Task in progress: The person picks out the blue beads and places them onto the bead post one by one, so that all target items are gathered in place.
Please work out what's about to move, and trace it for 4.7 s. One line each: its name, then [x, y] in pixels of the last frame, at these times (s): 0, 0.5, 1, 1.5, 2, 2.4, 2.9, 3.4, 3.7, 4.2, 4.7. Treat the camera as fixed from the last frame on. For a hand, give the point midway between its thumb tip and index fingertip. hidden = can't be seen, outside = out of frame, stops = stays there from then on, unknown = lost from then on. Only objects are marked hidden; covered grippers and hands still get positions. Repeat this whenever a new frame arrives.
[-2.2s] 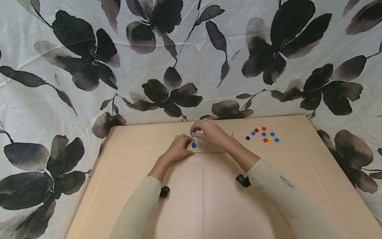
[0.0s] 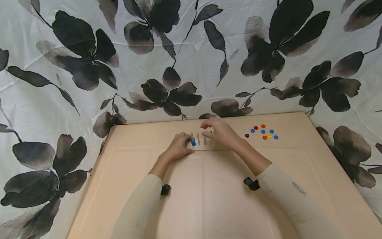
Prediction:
blue bead: [252, 131] [252, 131] [252, 131] [252, 131] [252, 131] [254, 133] [254, 134] [254, 135] [255, 133] [251, 128] [243, 123]
right hand: [200, 130] [227, 125] [254, 126] [257, 131] [252, 132] [252, 134] [253, 135] [254, 136] [254, 135] [251, 130] [243, 124]

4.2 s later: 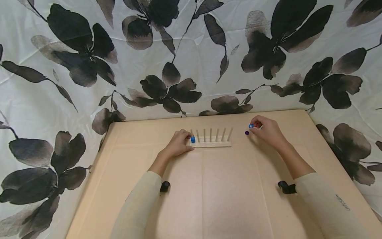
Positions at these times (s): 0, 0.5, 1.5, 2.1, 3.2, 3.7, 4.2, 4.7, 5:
blue bead: [251, 125] [243, 120] [213, 119] [197, 123] [192, 129] [193, 136] stops
right hand: [251, 127] [243, 121] [213, 121] [196, 125] [191, 130] [192, 130] [195, 128] [213, 121] [229, 118]

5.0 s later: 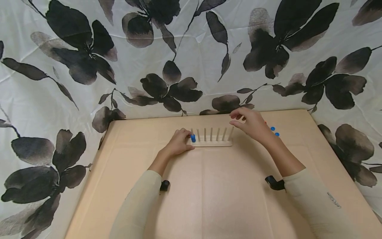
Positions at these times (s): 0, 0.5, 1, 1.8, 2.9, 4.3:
blue bead: [277, 134] [277, 134] [277, 134] [277, 133] [276, 132] [245, 119]
right hand: [230, 120] [256, 123] [271, 127] [276, 135] [276, 134] [245, 121]

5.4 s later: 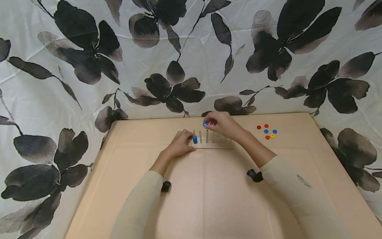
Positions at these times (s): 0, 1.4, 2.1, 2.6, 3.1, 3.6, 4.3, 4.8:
blue bead: [205, 123] [194, 130] [195, 137] stops
right hand: [204, 125] [193, 131] [194, 131] [198, 129] [217, 125] [246, 124] [264, 128] [265, 133]

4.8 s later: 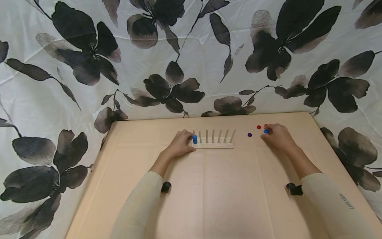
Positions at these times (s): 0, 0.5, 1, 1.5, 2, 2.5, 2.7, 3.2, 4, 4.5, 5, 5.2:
blue bead: [266, 131] [265, 133] [264, 133] [265, 132] [262, 130] [250, 127] [245, 126] [229, 124] [203, 126] [193, 129] [193, 131] [193, 132]
right hand: [265, 132] [264, 135] [263, 135] [264, 135] [260, 132] [249, 128] [244, 127] [228, 126] [201, 127] [191, 130] [191, 134] [191, 134]

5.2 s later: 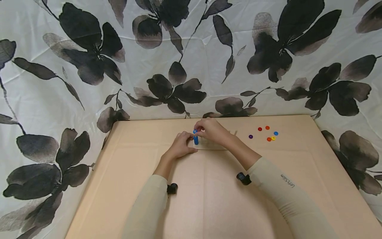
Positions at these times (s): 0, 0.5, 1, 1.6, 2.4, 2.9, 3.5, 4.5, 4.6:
right hand: [194, 133] [194, 133] [197, 131] [217, 128] [264, 125] [275, 129] [276, 133] stops

